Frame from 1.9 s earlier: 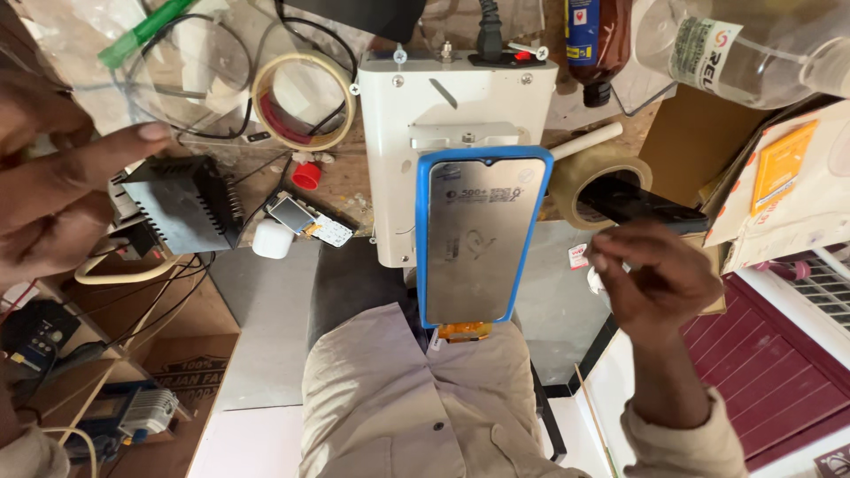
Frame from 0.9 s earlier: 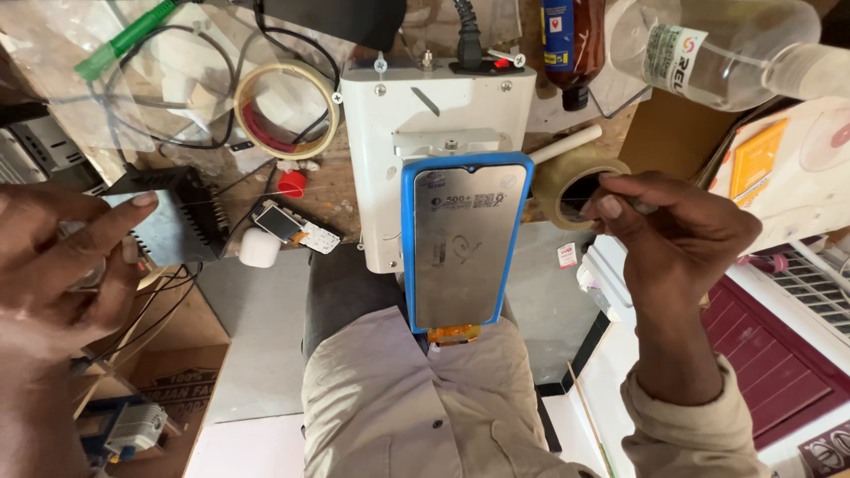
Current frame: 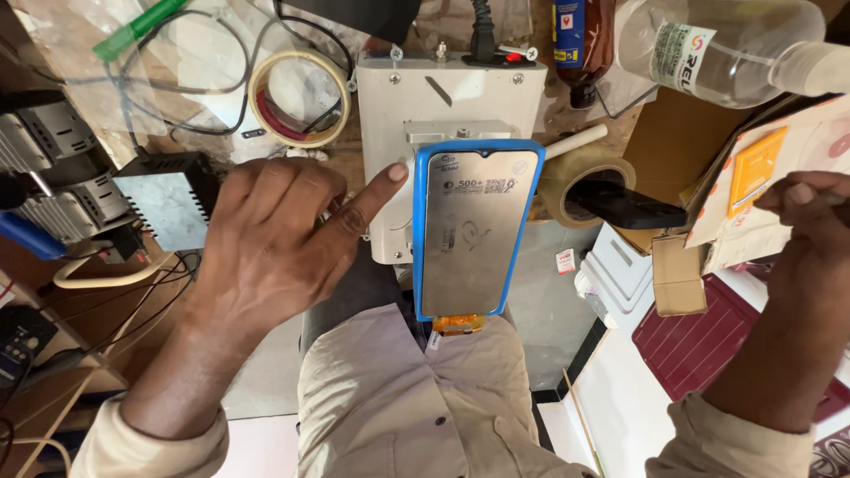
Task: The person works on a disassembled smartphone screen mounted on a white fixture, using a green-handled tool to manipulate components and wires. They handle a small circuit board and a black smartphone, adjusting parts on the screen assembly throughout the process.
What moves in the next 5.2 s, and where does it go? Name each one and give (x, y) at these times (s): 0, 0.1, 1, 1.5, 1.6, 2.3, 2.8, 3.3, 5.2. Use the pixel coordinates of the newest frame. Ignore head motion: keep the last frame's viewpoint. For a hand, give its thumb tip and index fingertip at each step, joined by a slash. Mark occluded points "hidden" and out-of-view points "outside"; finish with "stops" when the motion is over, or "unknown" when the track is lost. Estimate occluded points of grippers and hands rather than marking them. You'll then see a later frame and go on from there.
small wire spool with green label: hidden hidden (278, 356) (295, 383) (294, 386) (240, 373) (214, 335) (239, 240) hidden
thin cutting wire: (584, 186) (584, 186) (358, 273) (383, 288) (384, 290) (372, 262) (390, 257) (509, 253) (324, 243)
left hand: (343, 215)/(397, 166) (342, 227)/(390, 173) (306, 349)/(311, 309) (320, 379)/(320, 345) (321, 382)/(320, 350) (261, 346)/(249, 323) (240, 307)/(223, 283) (289, 246)/(297, 202) (77, 216)/(96, 174)
right hand: (797, 205)/(793, 204) (798, 198)/(790, 198) (670, 148)/(676, 134) (599, 162)/(603, 151) (596, 166)/(603, 155) (635, 186)/(642, 184) (692, 224)/(692, 217) (717, 308)/(715, 299) (538, 263)/(550, 260)

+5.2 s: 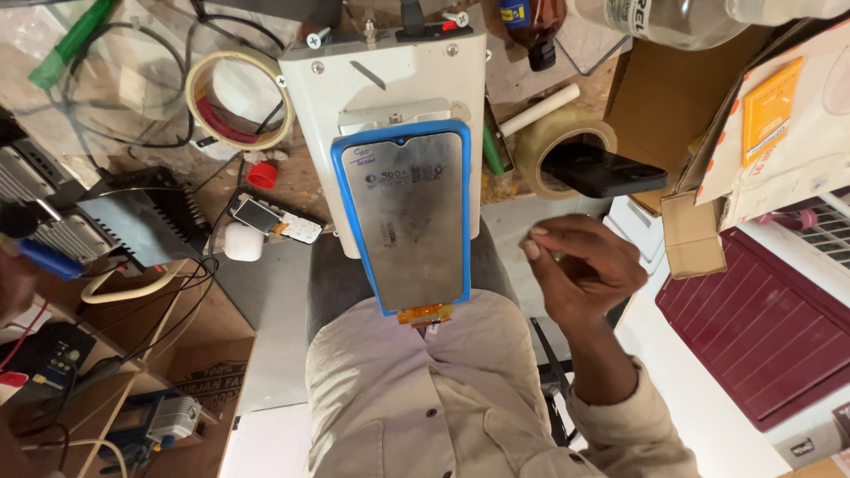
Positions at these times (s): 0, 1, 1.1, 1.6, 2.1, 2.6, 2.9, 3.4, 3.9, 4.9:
thin cutting wire: (305, 236) (482, 248) (480, 245) (420, 226) (370, 206) (379, 206) (594, 121) (406, 194) (364, 246) (341, 284)
left hand: (74, 231)/(84, 189) (271, 178)/(330, 167) (262, 175)/(323, 167) (198, 209)/(220, 177) (156, 269)/(171, 245) (282, 258)/(293, 223) (330, 213)/(372, 155) (326, 265)/(341, 210) (302, 311)/(312, 270) (300, 347)/(298, 320)
right hand: (529, 238)/(539, 233) (638, 311)/(646, 303) (644, 306)/(649, 303) (638, 278)/(645, 275) (716, 172)/(729, 175) (825, 109)/(818, 107) (830, 96)/(818, 95) (846, 84)/(830, 88) outside/(831, 81) (664, 92)/(670, 86)

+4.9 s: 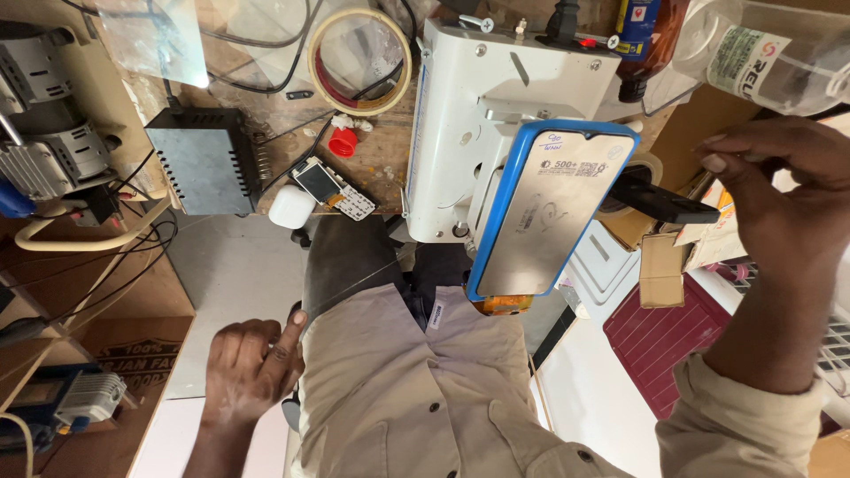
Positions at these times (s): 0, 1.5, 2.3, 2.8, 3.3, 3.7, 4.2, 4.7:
thin cutting wire: (365, 279) (375, 198) (567, 236) (552, 241) (305, 159) hidden hidden hidden
left hand: (289, 340)/(299, 311) (76, 260)/(63, 213) (300, 187)/(371, 176) (234, 173)/(298, 154) outside (76, 159)/(112, 122) (202, 185)/(249, 141) (33, 213)/(46, 165)
right hand: (710, 154)/(720, 150) (646, 184)/(658, 184) (771, 293)/(777, 283) (725, 309)/(738, 309) (596, 212)/(608, 210) (573, 263)/(586, 260) (607, 282)/(620, 277) (527, 193)/(533, 181)

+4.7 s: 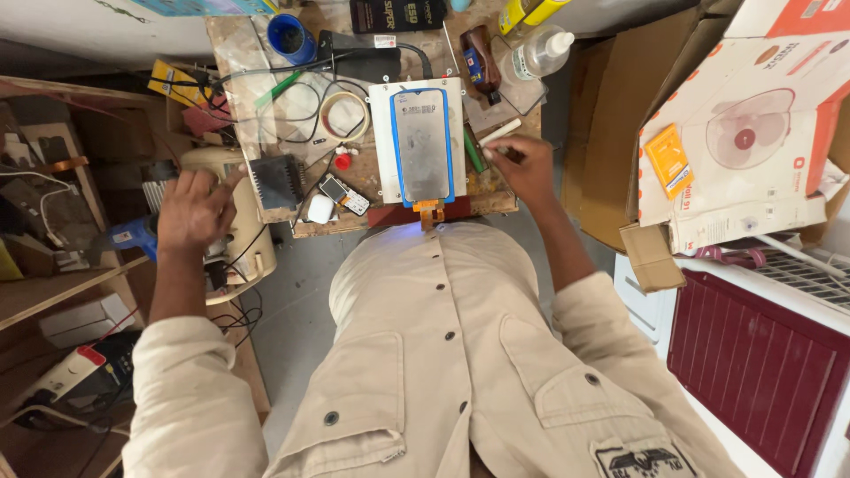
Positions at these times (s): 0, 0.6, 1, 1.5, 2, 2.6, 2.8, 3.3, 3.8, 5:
left hand: (228, 199)/(242, 168) (341, 197)/(348, 159) (382, 169)/(395, 123) (352, 230)/(352, 192) (283, 266)/(283, 234) (308, 192)/(322, 157) (353, 168)/(372, 132) (368, 148)/(399, 117) (238, 192)/(253, 156) (381, 148)/(412, 117)
right hand: (489, 153)/(488, 143) (597, 103)/(600, 96) (647, 103)/(648, 99) (571, 114)/(575, 104) (483, 116)/(482, 109) (557, 175)/(560, 168) (600, 210)/(603, 204) (618, 221)/(622, 216) (502, 161)/(504, 152) (620, 249)/(627, 242)

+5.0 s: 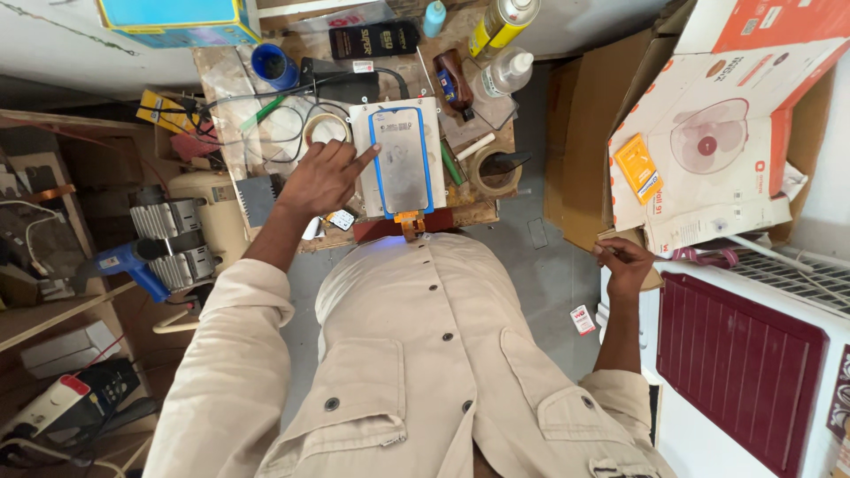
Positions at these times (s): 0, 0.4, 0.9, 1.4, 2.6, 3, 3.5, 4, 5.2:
left hand: (350, 179)/(376, 147) (319, 180)/(342, 150) (217, 251)/(226, 211) (304, 257)/(306, 215) (284, 331)/(280, 299) (260, 309)/(254, 277) (226, 265)/(223, 269) (217, 261)/(223, 265) (276, 203)/(272, 197)
right hand: (596, 249)/(602, 241) (564, 240)/(568, 233) (470, 160)/(471, 154) (543, 102)/(542, 97) (453, 139)/(449, 131) (509, 139)/(508, 129) (590, 175)/(587, 156) (466, 126)/(457, 108) (454, 144)/(450, 140)

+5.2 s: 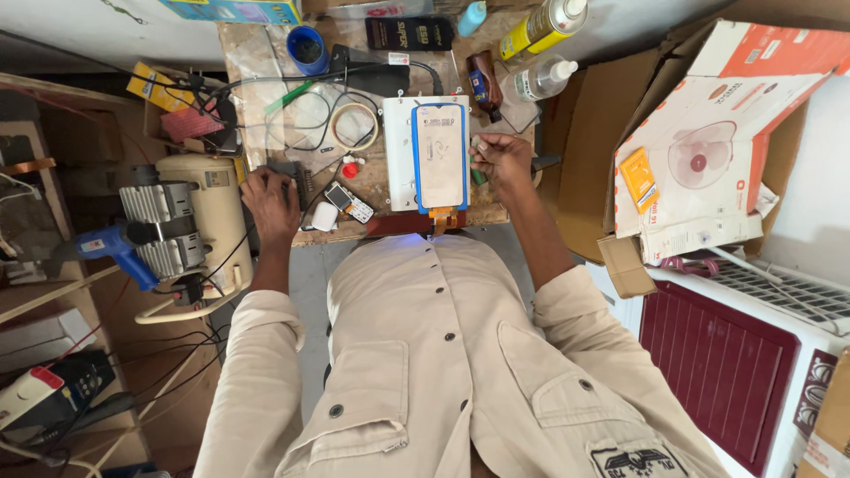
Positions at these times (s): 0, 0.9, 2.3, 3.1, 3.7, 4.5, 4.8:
left hand: (293, 186)/(289, 179) (456, 146)/(456, 138) (454, 130)/(458, 130) (448, 132)/(451, 131) (453, 146)/(453, 141) (448, 148)/(452, 137) (444, 140)/(444, 137)
right hand: (479, 142)/(475, 137) (475, 133)/(473, 130) (461, 142)/(457, 130) (460, 146)/(460, 130) (461, 149)/(459, 133) (453, 144)/(450, 146) (455, 150)/(468, 127)

